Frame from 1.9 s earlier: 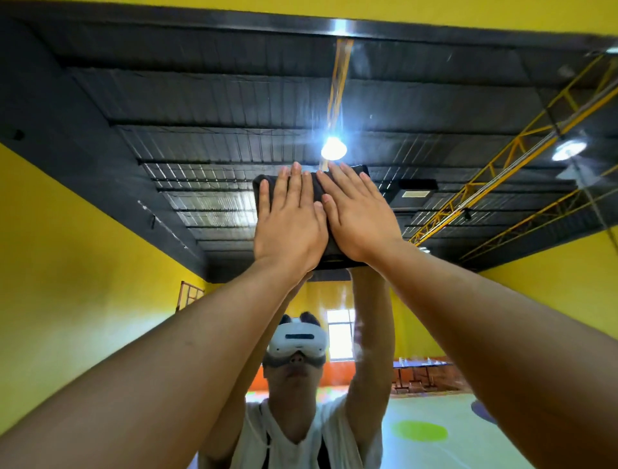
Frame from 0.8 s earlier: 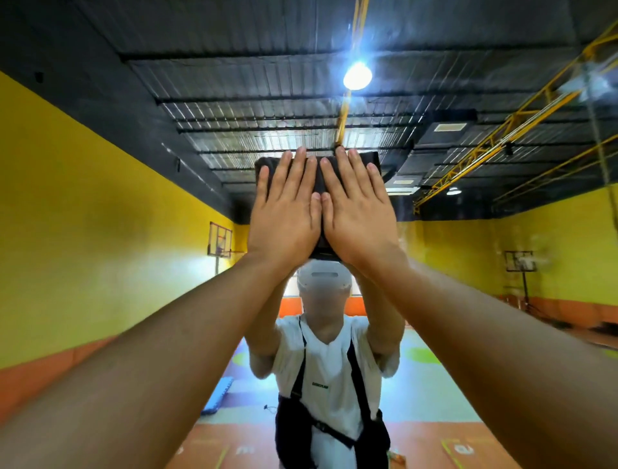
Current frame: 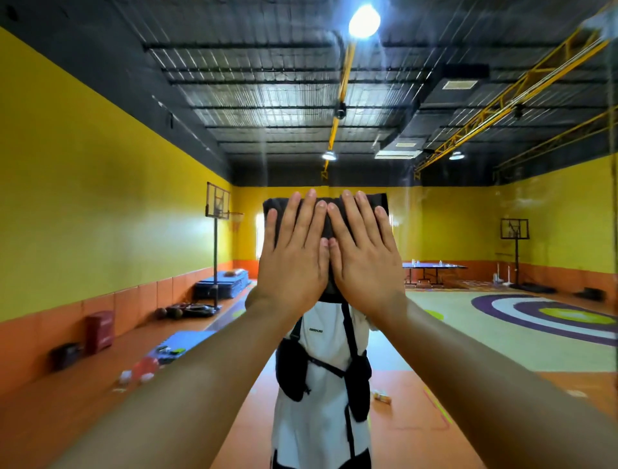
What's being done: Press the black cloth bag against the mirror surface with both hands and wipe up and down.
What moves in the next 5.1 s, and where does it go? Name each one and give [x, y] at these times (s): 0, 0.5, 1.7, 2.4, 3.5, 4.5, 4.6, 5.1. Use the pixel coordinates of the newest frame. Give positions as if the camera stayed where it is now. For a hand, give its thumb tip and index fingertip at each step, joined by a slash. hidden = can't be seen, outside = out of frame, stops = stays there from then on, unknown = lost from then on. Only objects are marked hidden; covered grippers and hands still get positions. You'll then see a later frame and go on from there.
black cloth bag: [327, 246] [326, 324] outside outside outside [437, 388] [438, 358] [436, 212]
left hand: [321, 236]/[316, 199] [321, 318]/[315, 278] outside outside outside [441, 383]/[419, 336] [440, 353]/[420, 307] [438, 202]/[421, 167]
right hand: [336, 234]/[339, 200] [335, 315]/[339, 278] outside outside outside [454, 382]/[443, 345] [454, 353]/[443, 315] [453, 204]/[444, 172]

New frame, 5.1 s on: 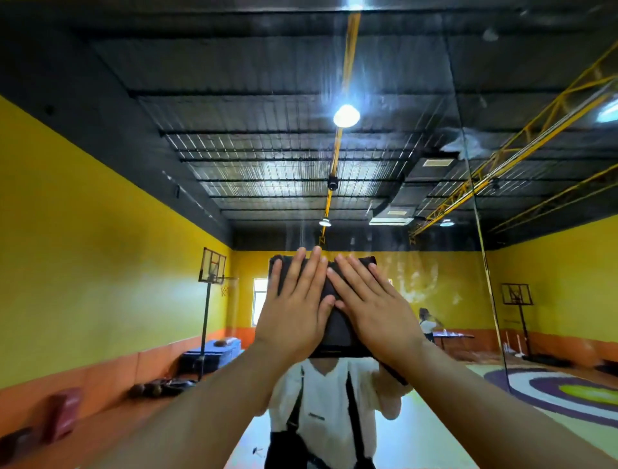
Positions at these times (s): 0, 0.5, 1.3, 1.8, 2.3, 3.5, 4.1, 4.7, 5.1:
black cloth bag: [328, 304] [326, 214] [328, 190] [385, 193] [398, 219] [408, 356] outside outside outside
left hand: [328, 294]/[318, 261] [324, 201]/[318, 170] [323, 173]/[318, 145] [384, 179]/[378, 150] [395, 207]/[387, 177] [402, 346]/[393, 305] outside/[403, 431] outside outside
right hand: [341, 297]/[335, 266] [334, 207]/[332, 183] [332, 173]/[330, 148] [391, 178]/[388, 153] [404, 206]/[401, 178] [415, 343]/[413, 305] outside/[421, 431] outside outside

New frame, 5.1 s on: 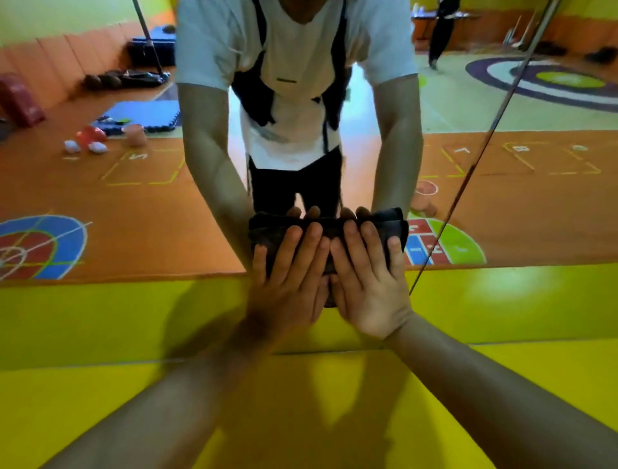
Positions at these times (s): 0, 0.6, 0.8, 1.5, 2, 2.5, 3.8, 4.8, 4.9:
black cloth bag: [328, 259] [328, 340] [338, 339] [392, 298] outside hidden hidden hidden hidden
left hand: [328, 275]/[324, 235] [326, 347]/[322, 325] [337, 347]/[334, 325] [395, 304]/[389, 272] outside unknown
right hand: [332, 271]/[335, 235] [331, 341]/[334, 324] [346, 344]/[345, 325] [411, 300]/[404, 275] outside unknown

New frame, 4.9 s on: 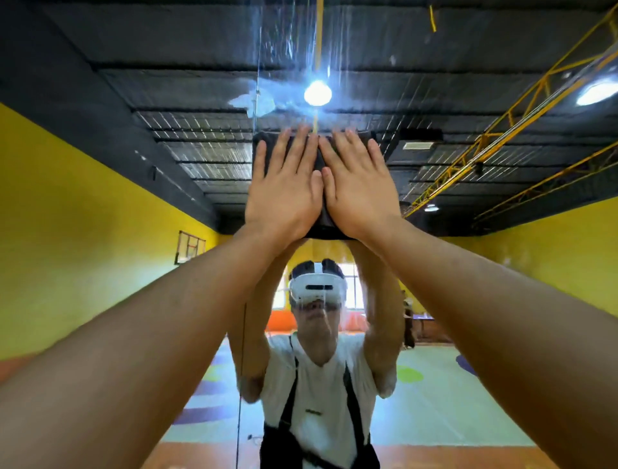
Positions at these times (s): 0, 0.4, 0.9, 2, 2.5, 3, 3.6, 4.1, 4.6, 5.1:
black cloth bag: [318, 184] [324, 220] [327, 272] [331, 434] outside outside outside outside outside outside
left hand: [315, 169]/[308, 132] [320, 208]/[313, 170] [318, 261]/[316, 219] [321, 430]/[314, 377] outside outside outside outside outside outside
right hand: [327, 169]/[326, 139] [334, 206]/[335, 172] [339, 257]/[340, 219] [344, 428]/[347, 377] outside/[343, 468] outside outside outside outside outside

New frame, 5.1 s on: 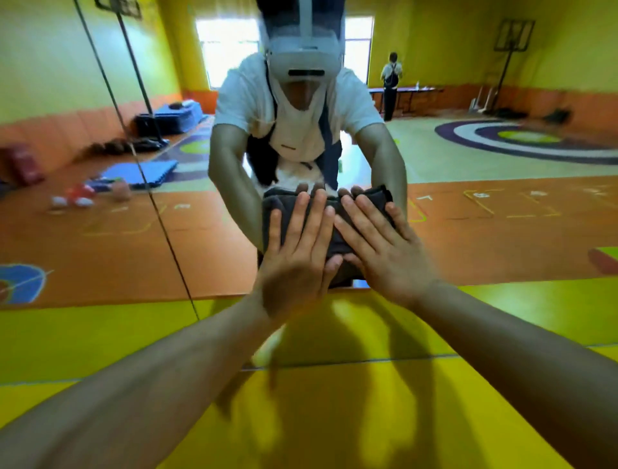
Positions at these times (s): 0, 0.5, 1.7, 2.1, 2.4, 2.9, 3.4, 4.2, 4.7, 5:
black cloth bag: [330, 239] outside hidden hidden hidden hidden hidden outside outside outside
left hand: [336, 249]/[325, 204] outside unknown
right hand: [347, 245]/[340, 208] outside unknown

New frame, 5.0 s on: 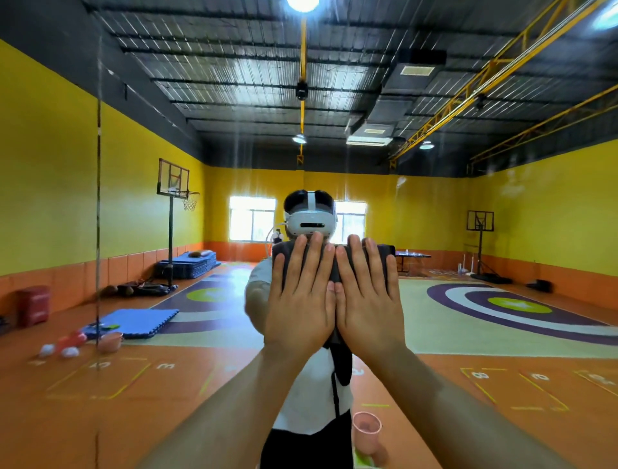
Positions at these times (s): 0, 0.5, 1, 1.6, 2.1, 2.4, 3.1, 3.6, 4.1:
black cloth bag: [334, 292] [329, 361] [323, 458] outside outside outside outside [425, 343] [432, 203]
left hand: [328, 280]/[324, 242] [324, 352]/[320, 314] [322, 451]/[318, 412] outside outside outside outside [430, 348]/[417, 304] [439, 200]/[425, 163]
right hand: [343, 279]/[349, 243] [335, 350]/[339, 315] [327, 450]/[331, 413] outside outside outside outside [435, 356]/[431, 313] [443, 215]/[439, 173]

